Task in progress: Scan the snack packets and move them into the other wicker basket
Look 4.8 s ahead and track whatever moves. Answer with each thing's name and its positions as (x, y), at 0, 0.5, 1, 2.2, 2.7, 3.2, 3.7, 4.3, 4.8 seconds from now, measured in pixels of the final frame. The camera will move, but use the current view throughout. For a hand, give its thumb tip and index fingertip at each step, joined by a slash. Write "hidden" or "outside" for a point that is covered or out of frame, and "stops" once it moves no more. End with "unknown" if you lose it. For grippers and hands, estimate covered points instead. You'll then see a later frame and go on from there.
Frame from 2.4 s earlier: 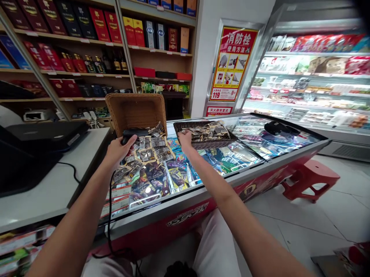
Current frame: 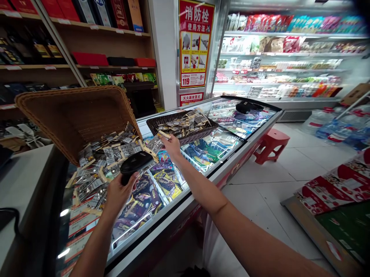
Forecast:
black barcode scanner: (135, 163) (136, 164) (112, 161) hidden (143, 165) (143, 166) (142, 167) stops
clear snack packet with tan ends: (157, 143) (158, 139) (144, 150) (154, 147) (169, 151) (168, 156) stops
left hand: (137, 173)/(134, 181) (139, 173)/(136, 183) (118, 166)/(119, 176) unknown
right hand: (159, 136)/(162, 139) (161, 132)/(165, 136) (148, 148)/(147, 146) (153, 151)/(159, 144) (171, 149)/(176, 147) (170, 154)/(174, 152) (169, 155)/(174, 155) stops

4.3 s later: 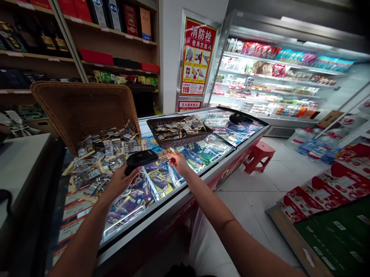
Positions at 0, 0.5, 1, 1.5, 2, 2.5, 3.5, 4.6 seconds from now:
black barcode scanner: (141, 158) (139, 160) (138, 159) (137, 159) (124, 153) (111, 151) (51, 153) (74, 150)
clear snack packet with tan ends: (165, 155) (164, 156) (166, 152) (163, 153) (169, 131) (164, 125) hidden hidden
left hand: (145, 168)/(135, 176) (144, 168)/(135, 175) (144, 168)/(133, 175) (142, 169)/(132, 177) (126, 162)/(121, 171) (117, 160)/(112, 170) (61, 152)/(62, 165) (85, 153)/(85, 164)
right hand: (166, 154)/(170, 154) (167, 152)/(172, 153) (168, 148)/(174, 148) (164, 150)/(169, 149) (171, 128)/(176, 127) (166, 123)/(169, 122) (154, 127)/(157, 124) (141, 140)/(147, 141)

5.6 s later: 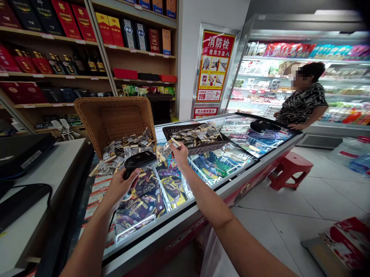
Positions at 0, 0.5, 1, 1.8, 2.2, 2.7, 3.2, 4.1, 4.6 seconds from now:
black barcode scanner: (139, 160) (139, 160) (77, 157) (85, 158) (105, 155) (120, 157) (132, 160) (107, 160) (91, 160)
clear snack packet with tan ends: (167, 148) (167, 149) (173, 133) hidden hidden hidden hidden hidden hidden
clear snack packet with tan ends: hidden hidden hidden (111, 181) (153, 155) (162, 150) (164, 148) (163, 149) hidden
left hand: (143, 170)/(136, 179) (143, 170)/(135, 179) (85, 157)/(88, 169) (92, 158)/(93, 172) (113, 160)/(110, 171) (126, 163)/(122, 173) (135, 169)/(128, 179) unknown
right hand: (170, 144)/(172, 146) (169, 144)/(172, 147) (177, 131)/(180, 133) (120, 193)/(114, 188) (152, 151)/(157, 156) (165, 143)/(167, 149) (168, 144)/(170, 148) (165, 145)/(167, 148) (163, 144)/(166, 146)

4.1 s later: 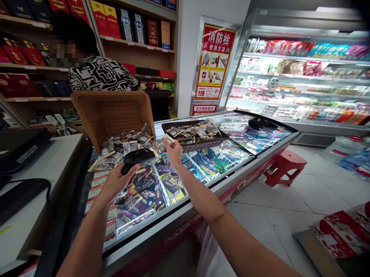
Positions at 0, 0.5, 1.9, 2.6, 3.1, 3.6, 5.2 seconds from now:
black barcode scanner: (106, 155) (90, 154) (137, 158) (140, 159) (140, 160) (138, 158) (94, 151)
right hand: (164, 141)/(166, 143) (162, 140)/(165, 142) (163, 141)/(165, 143) (162, 143)/(165, 143) (164, 141)/(167, 144) (167, 139)/(168, 142) (141, 154)/(146, 147)

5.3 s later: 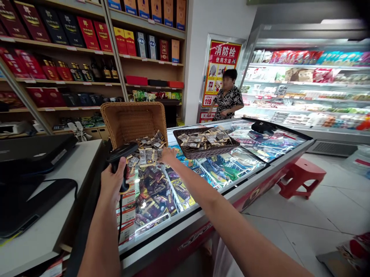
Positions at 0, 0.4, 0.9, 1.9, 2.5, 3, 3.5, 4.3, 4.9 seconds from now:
black barcode scanner: (122, 152) (128, 153) (149, 156) (163, 160) (163, 162) (155, 156) (125, 153) (147, 154) (156, 160)
clear snack packet with tan ends: hidden (160, 154) (167, 152) (182, 147) (182, 148) (202, 132) hidden hidden hidden
clear snack packet with tan ends: hidden hidden hidden hidden hidden hidden (154, 152) (173, 156) (178, 157)
left hand: (129, 156)/(126, 164) (136, 157)/(131, 166) (154, 163)/(147, 172) (166, 169)/(158, 176) (166, 168)/(158, 177) (160, 164)/(152, 174) (133, 157)/(129, 166) (153, 161)/(147, 170) (162, 165)/(154, 174)
right hand: (154, 160)/(161, 152) (163, 156)/(160, 153) unknown

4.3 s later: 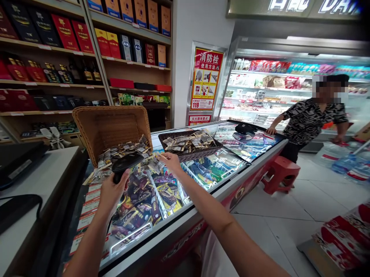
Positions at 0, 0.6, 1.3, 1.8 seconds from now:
black barcode scanner: (126, 162) (136, 168) (147, 172) (151, 172)
clear snack packet with tan ends: (157, 162) (161, 163) (166, 161) (168, 160)
left hand: (131, 170)/(126, 179) (141, 174)/(134, 184) (150, 181)/(141, 188) (155, 181)/(144, 188)
right hand: (156, 157)/(157, 159) (166, 155)/(166, 161) (170, 153)/(169, 159) (172, 152)/(171, 158)

